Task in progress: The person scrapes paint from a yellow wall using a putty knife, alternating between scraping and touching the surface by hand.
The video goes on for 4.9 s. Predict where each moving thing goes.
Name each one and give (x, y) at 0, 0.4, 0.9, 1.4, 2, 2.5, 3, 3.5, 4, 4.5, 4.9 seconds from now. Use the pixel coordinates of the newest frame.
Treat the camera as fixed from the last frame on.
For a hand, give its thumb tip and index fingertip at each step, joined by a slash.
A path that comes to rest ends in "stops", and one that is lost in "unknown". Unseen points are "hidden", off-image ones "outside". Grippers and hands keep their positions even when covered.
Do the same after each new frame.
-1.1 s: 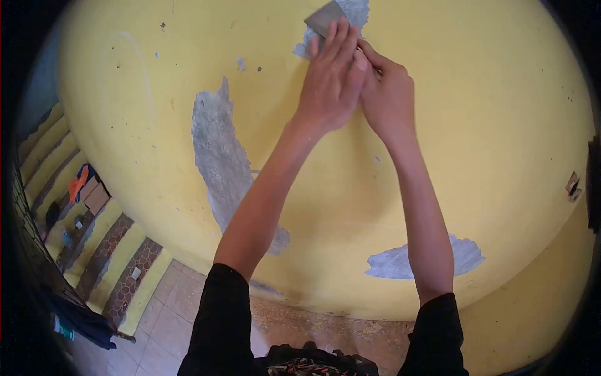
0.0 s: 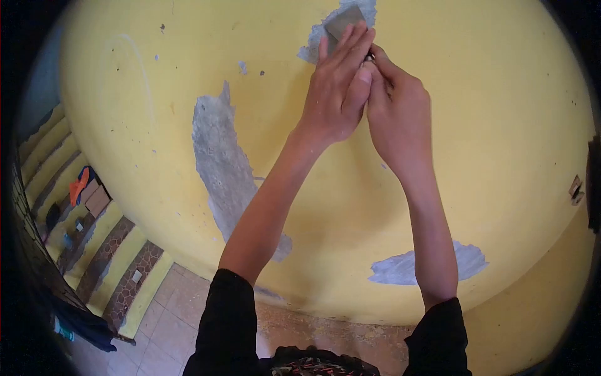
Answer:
metal putty knife with dark handle: (347, 25) (352, 32) (344, 40) (329, 45) (315, 40) (325, 39) (323, 41) (329, 40) (333, 41) (328, 35) (323, 38)
left hand: (362, 63)/(373, 29) (371, 67)/(369, 34) (358, 81)/(360, 45) (336, 85)/(340, 50) (329, 82)/(343, 50) (332, 78)/(349, 50) (333, 77)/(349, 50) (339, 73)/(348, 45) (338, 68)/(355, 43) (347, 68)/(355, 36) (337, 74)/(350, 42)
right hand: (368, 67)/(368, 48) (374, 71)/(371, 55) (367, 80)/(363, 61) (343, 85)/(344, 64) (343, 86)/(346, 67) (347, 88)/(350, 71) (346, 88)/(350, 74) (343, 86)/(347, 67) (353, 84)/(356, 70) (354, 75)/(356, 59) (348, 79)/(348, 63)

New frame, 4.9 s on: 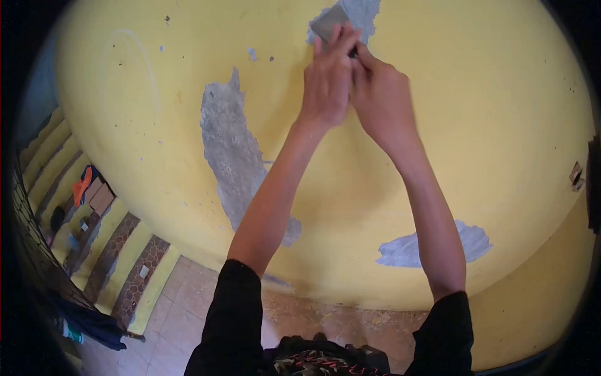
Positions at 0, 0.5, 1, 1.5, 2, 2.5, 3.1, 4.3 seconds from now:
metal putty knife with dark handle: (332, 24) (331, 28) (328, 30) (331, 35) (335, 36) (325, 26) (337, 32) (349, 16)
left hand: (347, 58)/(357, 28) (345, 55)/(352, 30) (349, 62)/(354, 36) (340, 64)/(354, 37) (344, 65)/(354, 37) (338, 59)/(348, 31) (345, 55)/(356, 31) (366, 37)/(380, 15)
right hand: (357, 62)/(355, 48) (361, 64)/(358, 57) (354, 68)/(353, 55) (356, 73)/(355, 57) (357, 71)/(354, 60) (350, 62)/(349, 46) (357, 66)/(352, 52) (373, 46)/(363, 37)

